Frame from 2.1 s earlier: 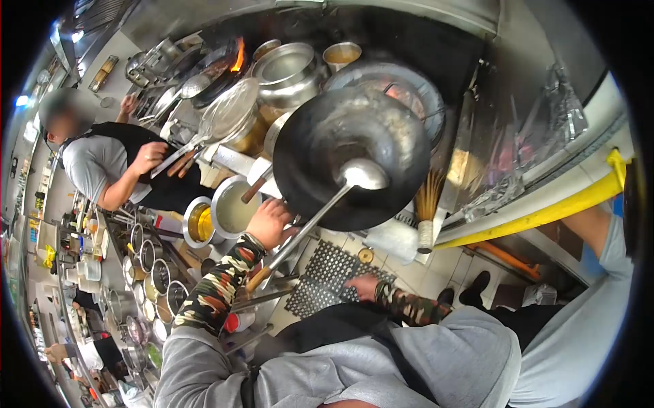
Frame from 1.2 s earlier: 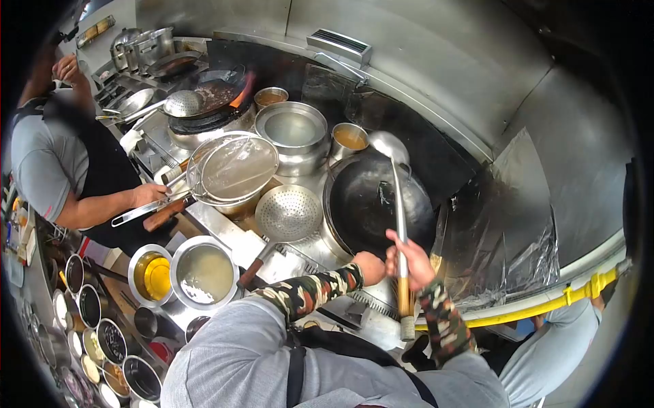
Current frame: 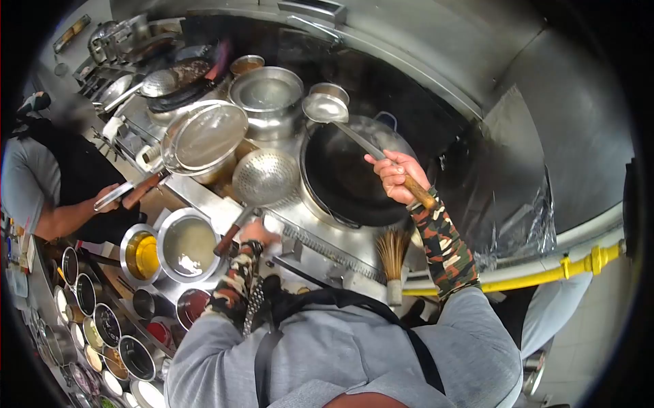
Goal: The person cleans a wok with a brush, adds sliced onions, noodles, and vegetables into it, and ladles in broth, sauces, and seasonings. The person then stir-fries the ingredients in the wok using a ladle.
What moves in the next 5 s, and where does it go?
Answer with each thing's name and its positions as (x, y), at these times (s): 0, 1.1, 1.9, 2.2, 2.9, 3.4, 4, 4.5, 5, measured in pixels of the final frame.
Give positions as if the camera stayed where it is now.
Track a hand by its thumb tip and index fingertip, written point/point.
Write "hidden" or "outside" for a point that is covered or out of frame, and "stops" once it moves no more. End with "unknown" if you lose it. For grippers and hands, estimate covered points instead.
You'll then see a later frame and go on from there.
long steel ladle with wooden grip: (360, 142) (263, 196) (258, 190) stops
bamboo wok brush: (392, 263) (392, 263) (421, 231) (357, 191) (345, 161) (339, 175) (366, 202) (372, 198) (344, 198)
white cloth: (270, 225) (236, 254) (345, 224) (341, 222) (340, 220) (339, 221) (339, 221) (338, 220) (331, 218)
left hand: (278, 236)/(260, 224) (231, 242)/(244, 237) (353, 219)/(356, 223) (341, 221)/(343, 226) (343, 218)/(344, 224) (342, 216)/(346, 219) (342, 216)/(346, 221) (339, 217)/(344, 221) (335, 211)/(339, 215)
right hand: (387, 150)/(372, 155) (256, 238)/(262, 227) (416, 276)/(429, 259) (377, 200)/(376, 192) (359, 177)/(360, 165) (365, 194)/(361, 178) (392, 210)/(381, 195) (398, 208)/(387, 195) (381, 221)/(371, 207)

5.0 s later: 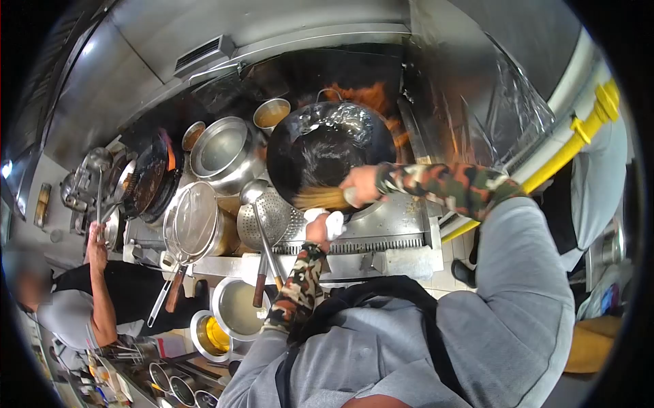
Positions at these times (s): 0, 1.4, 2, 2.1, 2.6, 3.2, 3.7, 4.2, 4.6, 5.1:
black wok: (330, 156) (368, 149) (330, 172) (325, 176) (332, 158) (333, 156) (321, 174) stops
bamboo wok brush: (325, 198) (415, 164) (401, 152) (383, 98) (358, 86) (327, 152) (315, 153) (301, 170) (387, 116) (408, 223)
white cloth: (327, 221) (315, 218) (294, 238) (292, 237) (328, 217) (328, 219) (297, 258) (296, 261) (292, 267) (293, 275)
left hand: (328, 212)/(334, 214) (329, 223)/(313, 209) (300, 232)/(300, 227) (299, 234)/(300, 231) (341, 225)/(329, 216) (326, 206)/(333, 211) (305, 257)/(291, 254) (302, 264)/(272, 244) (299, 277)/(269, 264) (363, 353)/(348, 348)
right hand: (362, 202)/(348, 193) (419, 187)/(425, 175) (414, 181)/(412, 159) (403, 131)/(404, 110) (361, 110)/(369, 99) (340, 170)/(342, 155) (326, 174)/(329, 160) (317, 191)/(317, 178) (394, 147)/(404, 135) (407, 252)/(413, 225)

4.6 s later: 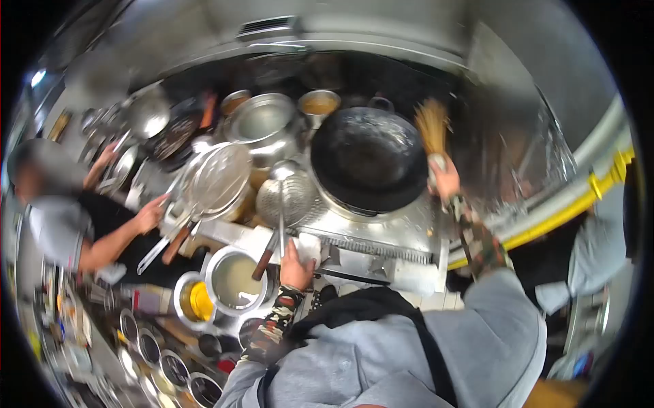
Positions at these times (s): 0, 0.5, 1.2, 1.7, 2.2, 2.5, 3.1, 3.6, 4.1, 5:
long steel ladle with wooden grip: (281, 209) (281, 209) (281, 209) (281, 209) (281, 209) (281, 209) (281, 209) (281, 209) (287, 205) (298, 198)
bamboo wok brush: (433, 134) (427, 244) hidden hidden hidden hidden hidden hidden hidden (419, 243)
left hand: (312, 261)/(285, 240) (352, 352)/(339, 344) (349, 406)/(335, 402) outside outside outside outside outside outside (334, 399)/(327, 399)
right hand: (433, 162)/(443, 155) (416, 265)/(427, 241) (371, 335)/(349, 314) (351, 381)/(327, 362) (364, 381)/(347, 366) (356, 373)/(342, 358) (342, 359)/(330, 346) (329, 353)/(321, 340) (313, 302)/(311, 298) (295, 244)/(301, 247)

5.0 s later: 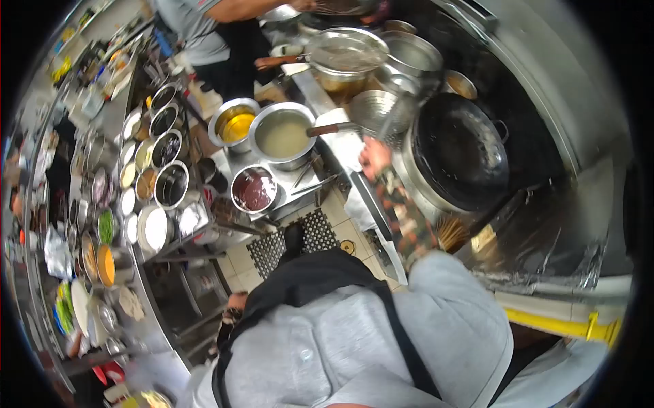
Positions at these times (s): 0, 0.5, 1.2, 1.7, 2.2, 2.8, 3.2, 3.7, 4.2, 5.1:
black wok: (462, 152) (462, 152) (462, 152) (462, 152) (462, 152) (433, 174) (428, 174) (430, 180) stops
long steel ladle with wooden grip: (390, 120) (313, 147) (245, 135) (268, 124) (465, 169) (458, 200) (425, 207) (405, 188) (379, 191) (419, 213)
handful of sliced red onions: hidden hidden hidden hidden hidden hidden hidden (86, 187) (100, 183) (66, 180)
left hand: (252, 290)/(247, 285) (252, 253)/(248, 256) (248, 273)/(248, 272) (271, 220)/(270, 217) (433, 185)/(446, 178) (395, 223)/(391, 216) (360, 237)/(375, 219) (91, 191)/(91, 191) (105, 184)/(100, 181) (67, 175)/(66, 170)
right hand: (366, 136)/(367, 141) (328, 207)/(326, 195) (242, 146)/(244, 144) (286, 131)/(267, 133) (461, 213)/(460, 202) (452, 263)/(461, 241) (405, 272)/(422, 246) (367, 234)/(389, 199) (336, 227)/(351, 194) (409, 263)/(426, 241)

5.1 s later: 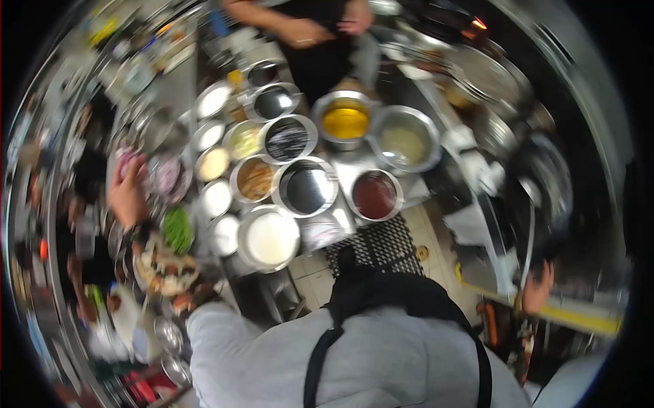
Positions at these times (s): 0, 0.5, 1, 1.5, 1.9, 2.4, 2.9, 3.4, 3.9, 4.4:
black wok: (531, 209) (531, 209) (531, 209) (531, 209) (533, 205) (546, 180) stops
long steel ladle with wooden grip: (531, 235) (538, 245) (538, 258) (548, 258) (559, 234) (561, 216) (553, 199) (558, 211) stops
handful of sliced red onions: (130, 166) (534, 213) (545, 232) (555, 229) (550, 203) (544, 186) (542, 174) (547, 181) (549, 179) (531, 180)
left hand: (133, 160)/(129, 151) (532, 210)/(535, 199) (555, 196)/(563, 190) (533, 204)/(537, 195) (528, 246)/(521, 240) (542, 212)/(534, 205) (535, 211)/(535, 202) (507, 227)/(507, 219) (513, 250)/(512, 243) (492, 273)/(490, 267)
right hand: (532, 275)/(545, 259) (529, 279)/(535, 271) (527, 296)/(530, 282) (535, 303)/(541, 286) (549, 262)/(556, 254) (557, 246)/(560, 237) (550, 233)/(554, 224) (552, 244)/(558, 232) (557, 233)/(561, 225) (551, 235)/(555, 225)

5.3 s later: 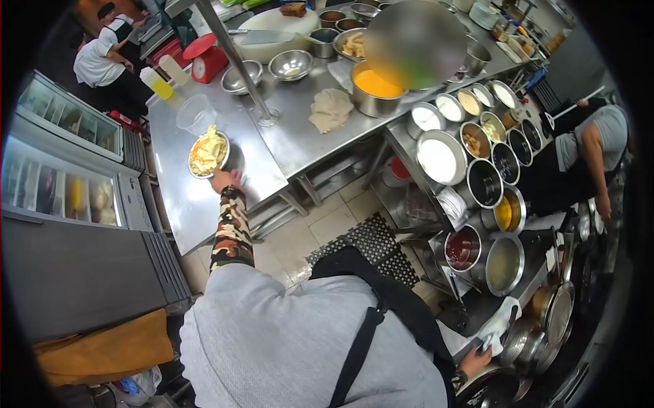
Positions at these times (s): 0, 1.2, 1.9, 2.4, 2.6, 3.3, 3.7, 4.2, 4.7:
long steel ladle with wooden grip: hidden outside outside (502, 384) (511, 326) (504, 289) (512, 306) (529, 335) (505, 405)
small steel bowl: (208, 155) (514, 387) outside (498, 323) (478, 276) (476, 239) (479, 253) (485, 274) (490, 309)
portion of noodles and vegetables: (208, 151) (514, 369) (475, 404) stops
left hand: (215, 168)/(221, 168) (518, 378)/(518, 377) outside (499, 307)/(494, 306) (473, 257)/(469, 258) (466, 220)/(462, 217) (470, 233)/(466, 231) (480, 254)/(477, 252) (490, 291)/(487, 288)
right hand: (475, 347)/(492, 344) outside outside (464, 407)/(472, 400) (485, 350)/(492, 342) (491, 303)/(490, 307) (502, 320)/(498, 324) (515, 355)/(515, 350) outside

